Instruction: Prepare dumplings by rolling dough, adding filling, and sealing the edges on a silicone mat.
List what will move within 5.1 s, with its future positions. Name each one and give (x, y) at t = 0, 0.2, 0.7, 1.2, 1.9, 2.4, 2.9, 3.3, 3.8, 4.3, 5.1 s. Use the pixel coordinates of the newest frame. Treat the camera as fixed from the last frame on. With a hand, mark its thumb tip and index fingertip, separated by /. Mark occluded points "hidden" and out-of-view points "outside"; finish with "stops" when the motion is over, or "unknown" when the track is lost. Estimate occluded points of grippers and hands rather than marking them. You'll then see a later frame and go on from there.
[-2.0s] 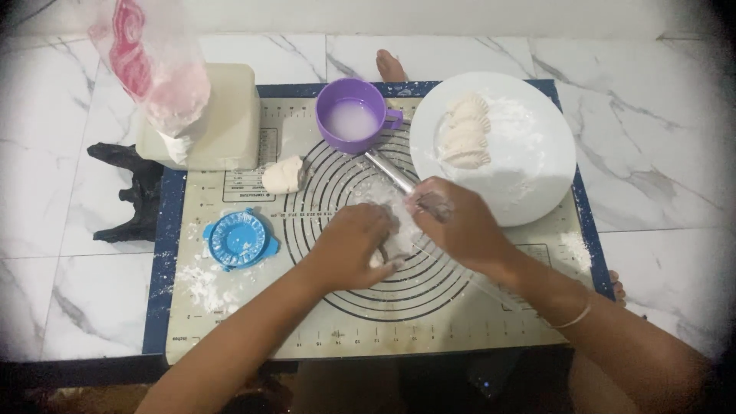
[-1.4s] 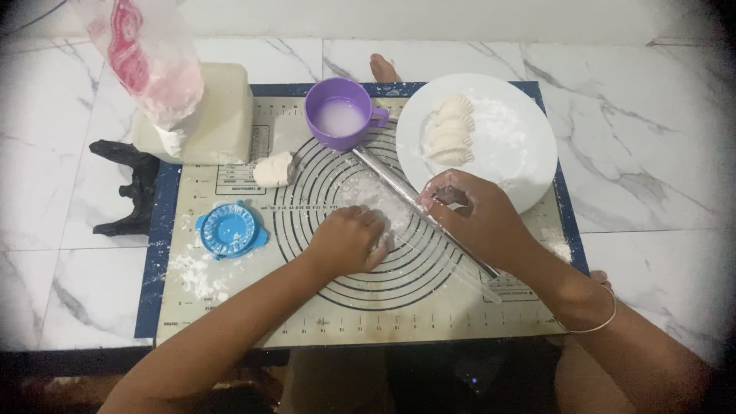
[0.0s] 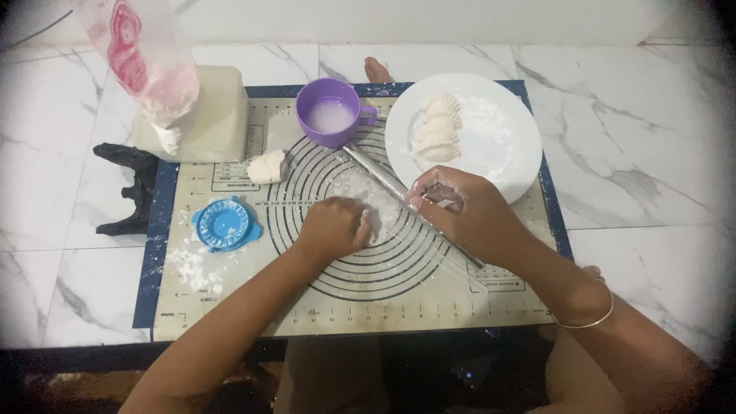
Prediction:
large lump of white dough: hidden hidden (344, 204) hidden hidden hidden hidden (305, 172) (292, 163) (291, 172) (287, 171)
left hand: (368, 213)/(360, 216) (366, 210)/(357, 212) (364, 204)/(336, 189) (366, 249)/(353, 213) (369, 195)/(352, 202) (354, 171)/(341, 178) (363, 191)/(355, 182) (277, 122)/(306, 145) (253, 119)/(297, 115) (270, 124)/(290, 142) (242, 135)/(285, 131)
right hand: (417, 202)/(413, 196) (419, 202)/(414, 195) (431, 206)/(429, 199) (432, 209)/(425, 200) (428, 214)/(421, 205) (429, 218)/(423, 213) (426, 221)/(420, 216) (383, 257)/(381, 228) (306, 231)/(331, 182) (302, 309)/(286, 255) (336, 130)/(336, 124)

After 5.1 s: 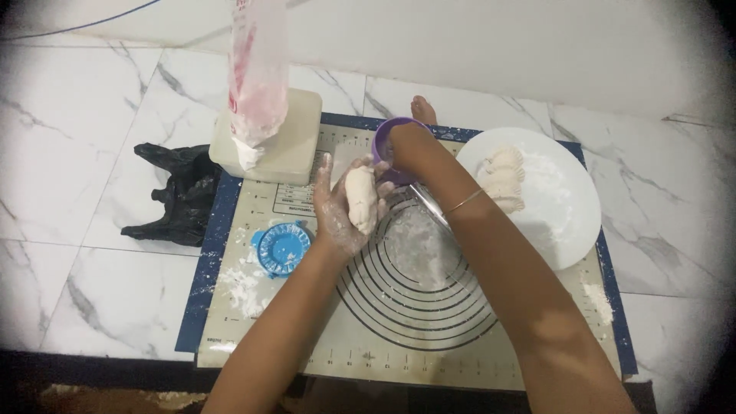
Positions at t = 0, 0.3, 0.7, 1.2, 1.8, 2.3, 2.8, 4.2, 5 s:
large lump of white dough: (361, 198) (362, 198) (368, 210) (379, 211) (416, 201) (406, 221) (406, 225) (411, 231) (392, 215)
left hand: (323, 156)/(365, 158) (325, 157)/(368, 150) (332, 166)/(377, 158) (368, 160)/(408, 169) (369, 210)/(390, 157) (362, 215)/(391, 180) (351, 198)/(386, 182) (323, 179)/(353, 168) (327, 174)/(353, 168)
right hand: (396, 159)/(395, 153) (391, 142)/(392, 137) (373, 200)/(364, 188) (400, 210)/(390, 196) (402, 192)/(411, 176) (408, 190)/(400, 192) (405, 195)/(400, 202) (423, 185)/(410, 213) (416, 203)/(390, 185)

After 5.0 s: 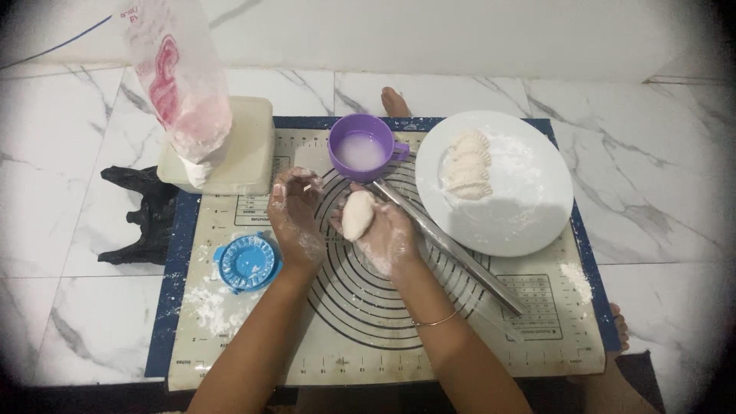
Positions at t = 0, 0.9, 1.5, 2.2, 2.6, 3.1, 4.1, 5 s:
large lump of white dough: (358, 215) (367, 222) (376, 235) (380, 230) (392, 224) (346, 198) (336, 216) (334, 210)
left hand: (273, 184)/(302, 174) (273, 177)/(302, 171) (276, 176)/(307, 166) (359, 202)/(373, 192) (377, 209)/(383, 193) (345, 186)/(343, 175) (297, 171)/(341, 204) (317, 174)/(344, 215)
right hand: (378, 201)/(354, 184) (357, 198)/(341, 195) (376, 199)/(372, 228) (386, 193)/(382, 217) (407, 186)/(396, 209) (368, 225)/(370, 176) (395, 229)/(370, 191) (404, 217)/(369, 192)

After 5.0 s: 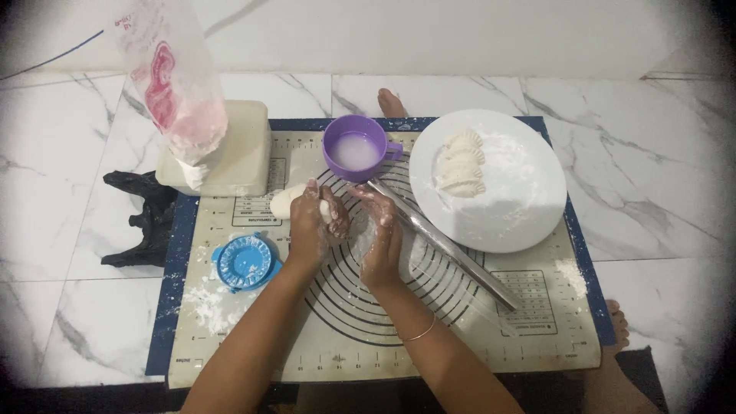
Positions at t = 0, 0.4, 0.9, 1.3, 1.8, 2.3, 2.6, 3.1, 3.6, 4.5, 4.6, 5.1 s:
large lump of white dough: (325, 212) (327, 219) (321, 207) (327, 216) (322, 216) (332, 218) (358, 230) (372, 224) (371, 232) (374, 216) (374, 218) (374, 226)
left hand: (308, 176)/(336, 216) (298, 175)/(329, 211) (287, 169)/(322, 167) (301, 171)/(328, 191) (302, 169)/(329, 203) (321, 185)/(336, 205) (377, 235)/(371, 211) (339, 211)/(351, 180) (328, 204)/(352, 181) (308, 196)/(336, 184) (308, 196)/(337, 188) (318, 190)/(344, 185)
right hand: (392, 217)/(359, 193) (395, 213)/(360, 192) (400, 207)/(367, 189) (401, 205)/(366, 188) (399, 202)/(363, 188) (376, 203)/(349, 191) (366, 203)/(357, 218) (384, 190)/(372, 208) (370, 206)/(369, 221) (378, 186)/(372, 188) (376, 196)/(369, 177) (378, 191)/(371, 208)

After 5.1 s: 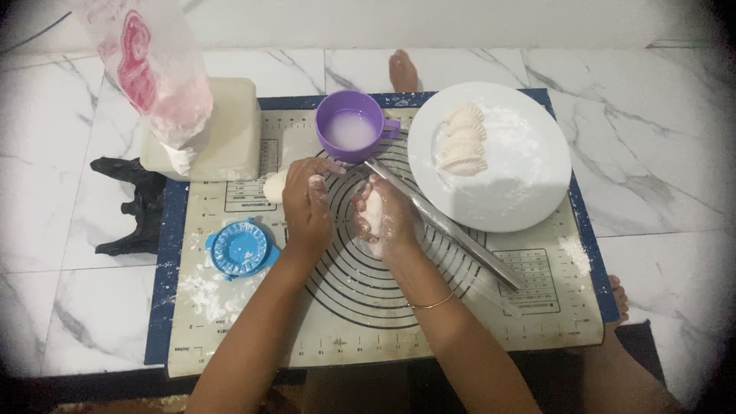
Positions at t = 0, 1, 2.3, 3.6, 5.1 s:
large lump of white dough: (373, 213) (322, 195) (317, 197) (316, 194) (339, 198)
left hand: (312, 176)/(340, 170) (283, 166)/(320, 179) (293, 152)/(323, 191) (291, 147)/(321, 177) (321, 159)/(337, 167)
right hand: (376, 176)/(369, 194) (366, 238)/(347, 179) (396, 190)/(354, 192) (409, 181)/(365, 179) (334, 211)/(332, 175)

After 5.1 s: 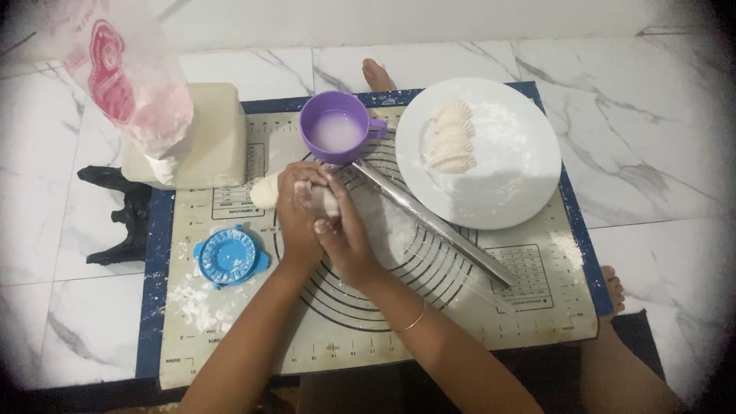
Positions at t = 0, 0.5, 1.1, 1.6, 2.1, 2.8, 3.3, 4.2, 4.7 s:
large lump of white dough: (323, 201) (353, 214) (361, 219) (369, 215) (352, 195) (321, 216) (324, 217) (320, 206) (314, 194)
left hand: (304, 162)/(321, 169) (279, 193)/(316, 165) (286, 186)/(323, 170) (310, 183)/(335, 182) (346, 188)/(348, 182) (296, 167)/(337, 198) (316, 179)/(327, 215) (283, 164)/(325, 187) (289, 159)/(323, 163)
right hand: (316, 215)/(316, 178) (359, 180)/(357, 188) (365, 179)/(359, 207) (370, 177)/(365, 195) (391, 170)/(367, 173) (418, 206)/(389, 183) (392, 194)/(360, 190) (400, 180)/(365, 181) (411, 176)/(379, 178)

